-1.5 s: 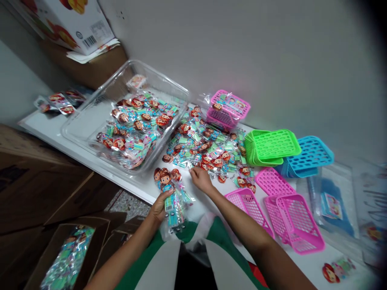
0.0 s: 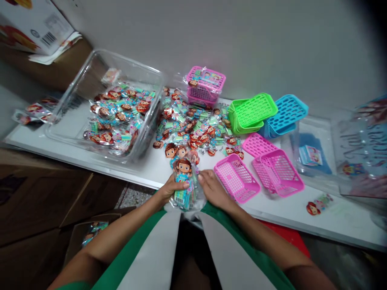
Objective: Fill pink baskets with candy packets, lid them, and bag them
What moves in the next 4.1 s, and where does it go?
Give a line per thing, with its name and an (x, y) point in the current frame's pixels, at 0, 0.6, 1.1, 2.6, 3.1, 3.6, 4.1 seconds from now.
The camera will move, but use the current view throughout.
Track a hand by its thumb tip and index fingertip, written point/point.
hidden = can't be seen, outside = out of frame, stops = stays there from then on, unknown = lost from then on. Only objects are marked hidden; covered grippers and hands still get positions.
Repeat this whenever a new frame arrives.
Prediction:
bunch of cartoon candy packets: (184, 179) (199, 186) (215, 183) (234, 168) stops
left hand: (188, 187)/(192, 173) (201, 182)/(202, 170) (193, 166)/(204, 159) (222, 180)/(222, 180) stops

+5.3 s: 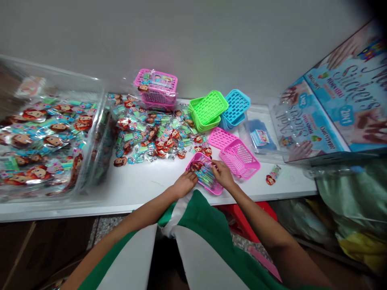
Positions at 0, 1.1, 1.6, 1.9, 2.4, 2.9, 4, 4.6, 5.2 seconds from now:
bunch of cartoon candy packets: (204, 175) (193, 172) stops
bunch of cartoon candy packets: hidden hidden hidden (171, 145) (147, 169) (127, 182) (137, 181) (133, 185) (138, 180)
open pink plastic basket: (206, 174) (207, 177) (197, 174) stops
left hand: (195, 182)/(198, 180) (194, 186)/(198, 179) (152, 188)/(157, 185) (145, 184)/(150, 181) (152, 177)/(155, 171) (127, 178)/(131, 178) (140, 178)/(140, 176) (137, 181)/(138, 178) (143, 178)/(141, 176)
right hand: (210, 167)/(208, 162) (183, 151)/(183, 151) (169, 142)/(171, 148) (172, 140)/(174, 142) (143, 160)/(145, 162) (138, 156)/(139, 151) (163, 150)/(165, 151) (148, 164)/(148, 159) (151, 182)/(140, 179)

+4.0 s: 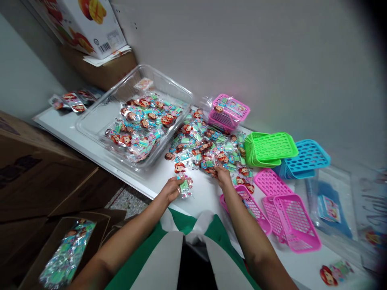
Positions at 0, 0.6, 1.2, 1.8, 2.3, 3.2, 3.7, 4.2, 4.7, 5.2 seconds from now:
bunch of cartoon candy packets: (183, 180) (178, 182) (183, 180) (177, 182) (178, 179) (175, 187) (174, 178) (170, 186) (173, 183) (180, 188)
left hand: (186, 179)/(187, 177) (183, 180)/(184, 178) (187, 180)/(187, 178) (183, 180)/(183, 179) (182, 180)/(181, 174) (178, 186)/(179, 182) (175, 177)/(178, 174) (172, 185)/(173, 179) (176, 181)/(176, 177) (184, 189)/(187, 185)
right hand: (213, 165)/(214, 167) (196, 170)/(195, 166) (193, 188)/(186, 180) (191, 183)/(185, 177) (187, 171)/(185, 174) (184, 157)/(181, 156) (195, 178)/(186, 177) (182, 164)/(181, 159) (182, 185)/(178, 187) (219, 156)/(222, 150)

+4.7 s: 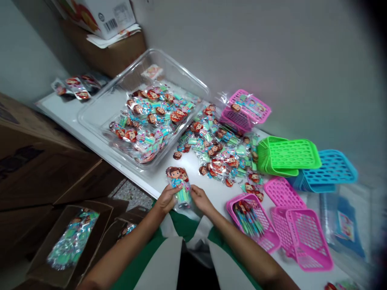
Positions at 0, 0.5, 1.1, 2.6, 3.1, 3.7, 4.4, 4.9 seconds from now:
bunch of cartoon candy packets: (180, 187) (189, 196) (209, 197) (184, 191) (189, 190) (183, 191) (194, 194) (215, 219)
left hand: (183, 186)/(183, 181) (193, 197)/(195, 191) (210, 204)/(215, 195) (188, 191)/(188, 185) (191, 189)/(194, 186) (187, 190)/(188, 184) (197, 193)/(198, 189) (218, 220)/(221, 207)
right hand: (189, 190)/(185, 191) (230, 160)/(234, 153) (224, 191)/(222, 191) (198, 159)/(202, 155) (220, 172)/(219, 175) (198, 162)/(205, 159) (209, 193)/(205, 187) (230, 176)/(215, 172)

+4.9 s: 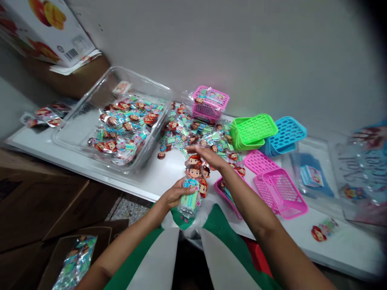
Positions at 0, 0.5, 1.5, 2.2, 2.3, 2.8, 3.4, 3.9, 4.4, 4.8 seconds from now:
bunch of cartoon candy packets: (192, 191) (197, 196) (202, 193) (246, 188) (240, 189) (240, 190) (237, 188) stops
open pink plastic basket: (232, 197) (232, 197) (232, 197) (241, 194) (240, 193) (240, 193) (239, 193) (239, 197) (238, 194) (238, 194)
left hand: (195, 191)/(198, 182) (199, 193)/(202, 188) (205, 194)/(205, 189) (229, 201)/(233, 192) (226, 204)/(232, 199) (229, 199)/(230, 194) (234, 212)/(234, 194) (229, 204)/(237, 197) (199, 181)/(201, 177) (192, 179)/(198, 168)
right hand: (195, 152)/(187, 155) (203, 158)/(189, 161) (216, 197)/(213, 192) (246, 197)/(256, 180) (247, 197)/(249, 181) (236, 199)/(238, 184) (234, 196)/(237, 184) (240, 167)/(242, 165) unknown

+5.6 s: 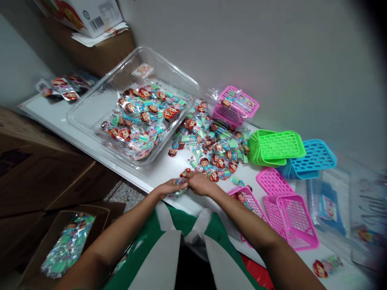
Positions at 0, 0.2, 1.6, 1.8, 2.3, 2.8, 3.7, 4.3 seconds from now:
bunch of cartoon candy packets: (182, 183) (179, 184) (174, 177) (173, 176) (182, 171) (174, 174) (175, 171) (177, 181)
left hand: (186, 183)/(185, 185) (184, 188)/(185, 189) (176, 177)/(180, 175) (174, 178)/(180, 175) (184, 170)/(187, 172) (181, 174)/(182, 174) (181, 174)/(183, 169) (182, 184)/(185, 178)
right hand: (191, 186)/(189, 187) (185, 175)/(184, 173) (192, 159)/(195, 156) (199, 157)/(200, 155) (189, 175)/(187, 177) (199, 157)/(200, 156) (195, 167)/(193, 169) (203, 177)/(202, 175)

